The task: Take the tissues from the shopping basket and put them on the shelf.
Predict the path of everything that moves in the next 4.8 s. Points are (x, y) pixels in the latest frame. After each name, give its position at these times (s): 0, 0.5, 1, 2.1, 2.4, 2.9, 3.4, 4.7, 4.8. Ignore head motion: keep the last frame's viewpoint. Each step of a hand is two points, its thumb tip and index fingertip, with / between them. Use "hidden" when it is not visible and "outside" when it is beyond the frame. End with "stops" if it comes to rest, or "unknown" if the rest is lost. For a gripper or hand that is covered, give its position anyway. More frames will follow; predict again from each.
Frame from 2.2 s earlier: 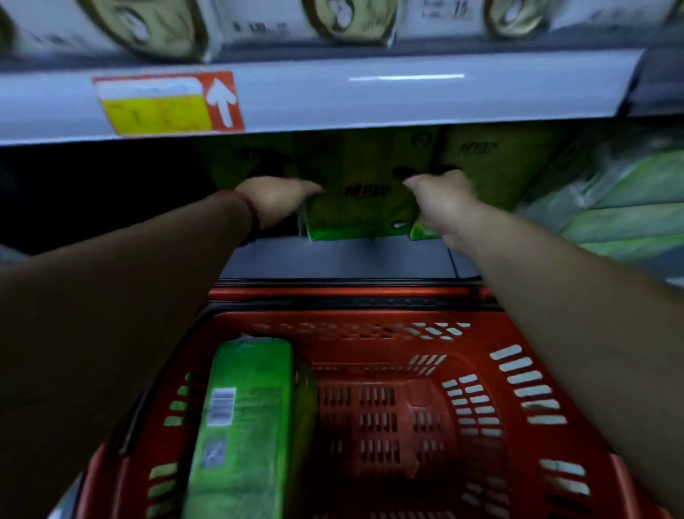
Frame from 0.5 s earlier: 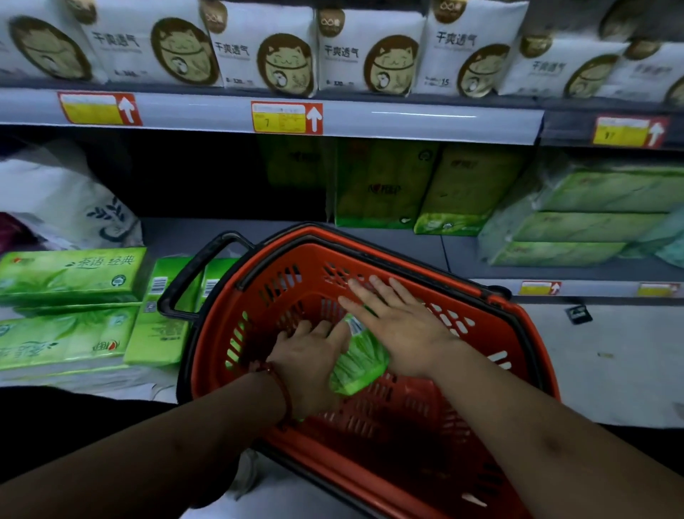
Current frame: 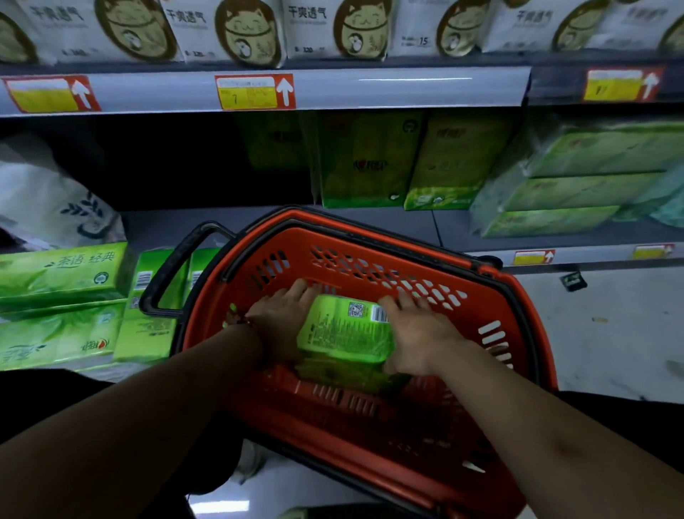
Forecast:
green tissue multipack: (346, 340) (362, 330) (330, 321) (339, 174) (336, 195) (380, 160) (368, 233) (302, 54) (315, 58)
left hand: (318, 363)/(316, 291) (339, 375)/(313, 315) (270, 332)/(284, 276) (153, 42)/(240, 108) (248, 110)/(263, 132) (368, 243)/(311, 134) (320, 195)/(327, 170) (245, 168)/(280, 137) (175, 100)/(255, 104)
right hand: (384, 372)/(381, 299) (394, 343)/(385, 265) (354, 323)/(357, 263) (435, 111)/(383, 139) (405, 153)/(418, 168) (313, 140)/(373, 158) (423, 137)/(427, 162) (387, 113)/(389, 98) (444, 83)/(424, 83)

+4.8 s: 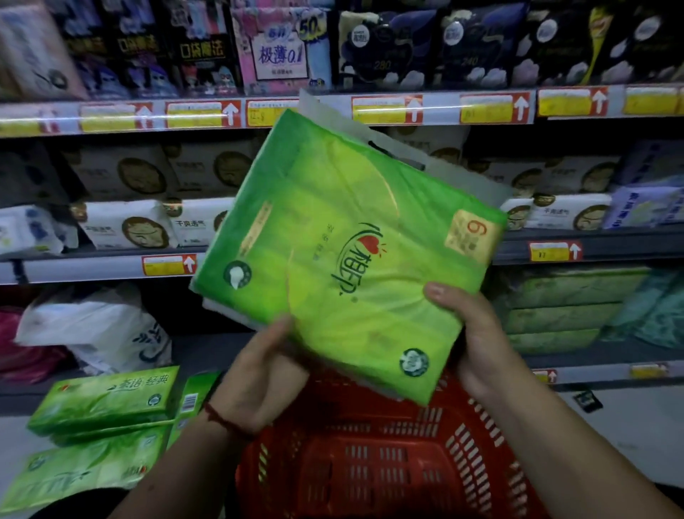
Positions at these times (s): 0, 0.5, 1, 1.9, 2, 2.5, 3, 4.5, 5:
green tissue multipack: (351, 255) (365, 312) (313, 255) (367, 318) (356, 310) (245, 276) (254, 310) hidden (301, 296)
left hand: (297, 308)/(318, 287) (258, 279)/(299, 286) (215, 288)/(251, 270) (313, 330)/(305, 284) (285, 324)/(288, 280) (158, 292)/(170, 274) (203, 336)/(201, 318) unknown
right hand: (426, 297)/(417, 272) (449, 293)/(422, 292) (445, 294)/(399, 281) (409, 325)/(426, 281) (392, 321)/(408, 273) (290, 316)/(303, 281) (271, 327)/(289, 289) unknown

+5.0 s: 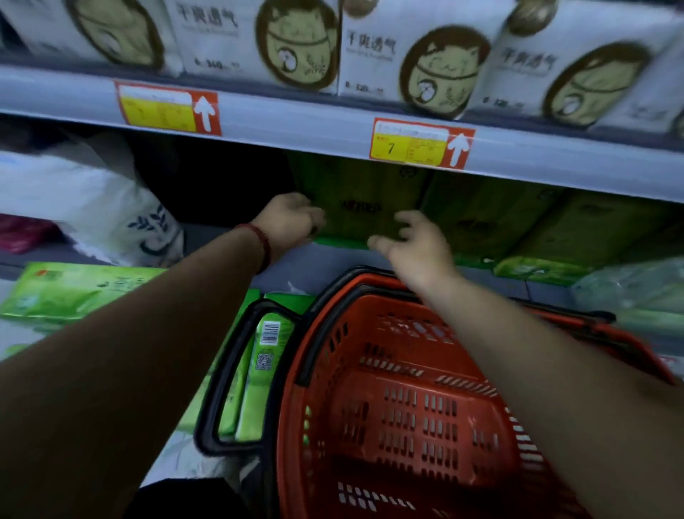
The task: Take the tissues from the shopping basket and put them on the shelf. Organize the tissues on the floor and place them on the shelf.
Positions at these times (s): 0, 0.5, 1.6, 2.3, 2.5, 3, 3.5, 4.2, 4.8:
red shopping basket: (449, 412) (486, 412) outside (631, 389) stops
green tissue multipack: (267, 364) (267, 364) (267, 364) (267, 364) (267, 364) (267, 364) (287, 356) (314, 384) (264, 499)
left hand: (319, 220)/(318, 214) (294, 427)/(297, 404) outside/(674, 391) (476, 391)/(457, 329) (334, 402)/(311, 341) (278, 469)/(255, 408) (325, 414)/(278, 368) (338, 398)/(292, 347) outside/(179, 190)
right hand: (367, 234)/(392, 216) (277, 432)/(302, 362) outside (567, 419)/(575, 353) (417, 399)/(424, 322) (330, 397)/(283, 346) (306, 368)/(263, 332) (343, 390)/(322, 312) (436, 438)/(341, 352)

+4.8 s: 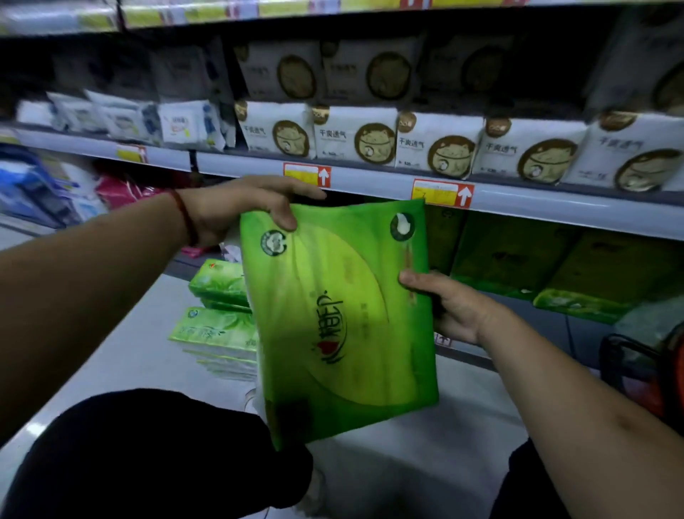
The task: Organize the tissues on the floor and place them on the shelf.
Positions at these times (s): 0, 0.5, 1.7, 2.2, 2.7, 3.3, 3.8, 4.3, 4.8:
green tissue multipack: (340, 319) (409, 248) (409, 224) (383, 174) (399, 199) (374, 244) (380, 252) (375, 265) (396, 281)
left hand: (290, 232)/(322, 205) (348, 226)/(369, 242) (328, 194)/(358, 205) (321, 190)/(351, 189) (287, 185)/(329, 217) (301, 304)/(303, 258) (309, 259)/(286, 183) (323, 263)/(345, 223) (239, 209)/(246, 214)
right hand: (405, 289)/(378, 284) (488, 208)/(454, 218) (556, 188)/(490, 193) (519, 178)/(479, 175) (508, 204)/(496, 184) (475, 265)/(483, 156) (472, 272)/(490, 198) (440, 239)/(411, 255) (454, 249)/(445, 245)

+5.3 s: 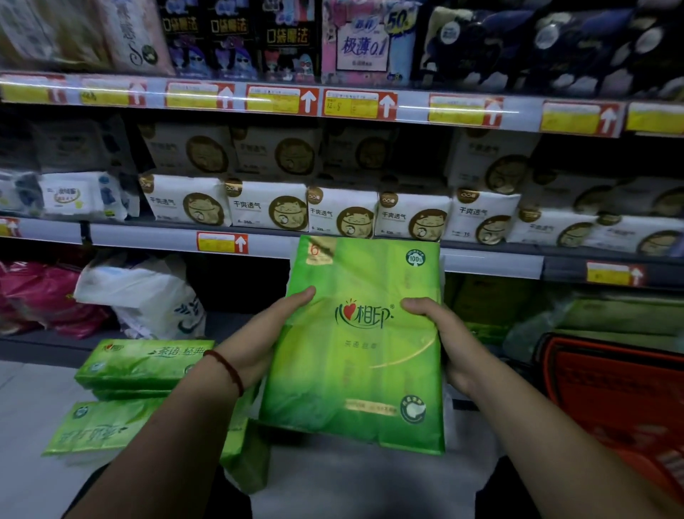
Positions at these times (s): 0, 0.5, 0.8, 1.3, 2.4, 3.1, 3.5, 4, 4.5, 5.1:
green tissue multipack: (358, 340) (392, 360) (403, 356) (412, 323) (411, 334) (442, 318) stops
green tissue multipack: (244, 449) (244, 449) (244, 449) (244, 449) (244, 449) (244, 449) (218, 386) (235, 409) (240, 411) (240, 364)
left hand: (317, 293)/(329, 302) (364, 277)/(367, 287) (383, 299)/(389, 307) (391, 292)/(390, 288) (406, 293)/(385, 305) (258, 392)/(227, 363) (261, 434)/(213, 393) (228, 461)/(230, 395) (214, 442)/(216, 369) (239, 327)/(239, 301)
right hand: (404, 307)/(392, 299) (433, 325)/(434, 312) (438, 363)/(445, 348) (443, 300)/(455, 301) (450, 293)/(460, 304) (341, 362)/(331, 321) (265, 402)/(235, 363) (285, 401)/(250, 369) (287, 399)/(270, 359) (342, 262)/(351, 265)

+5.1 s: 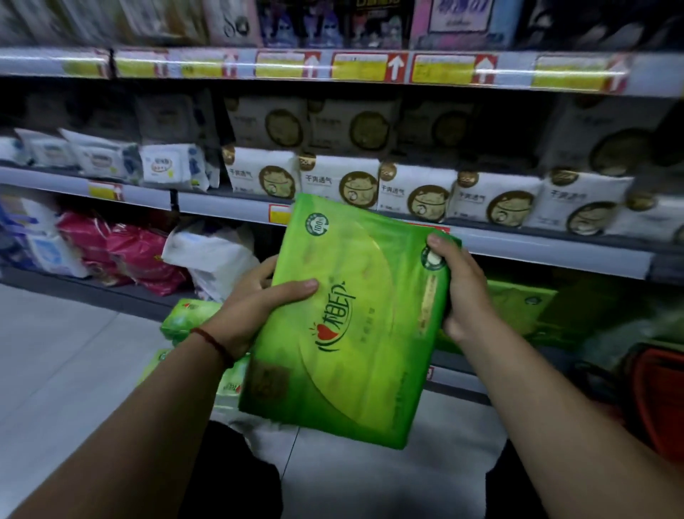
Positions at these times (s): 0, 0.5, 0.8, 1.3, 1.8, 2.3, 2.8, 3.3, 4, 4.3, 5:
green tissue multipack: (347, 319) (372, 280) (369, 287) (353, 290) (349, 259) (327, 305) (328, 292) (336, 310) (358, 295) (355, 294) (369, 283)
left hand: (317, 294)/(311, 271) (338, 271)/(330, 257) (337, 282)/(328, 261) (321, 292)/(306, 259) (312, 325)/(305, 287) (245, 255)/(265, 276) (266, 306)/(296, 282) (296, 264)/(299, 258) (322, 247)/(325, 268) (314, 248)/(322, 270) (340, 260)/(342, 265)
right hand: (419, 239)/(425, 245) (422, 272)/(422, 261) (417, 278)/(418, 265) (393, 291)/(405, 264) (382, 335)/(412, 257) (387, 311)/(407, 251) (400, 298)/(403, 276) (376, 290)/(386, 274) (397, 280)/(397, 274) (381, 279)/(387, 280) (395, 264)/(414, 270)

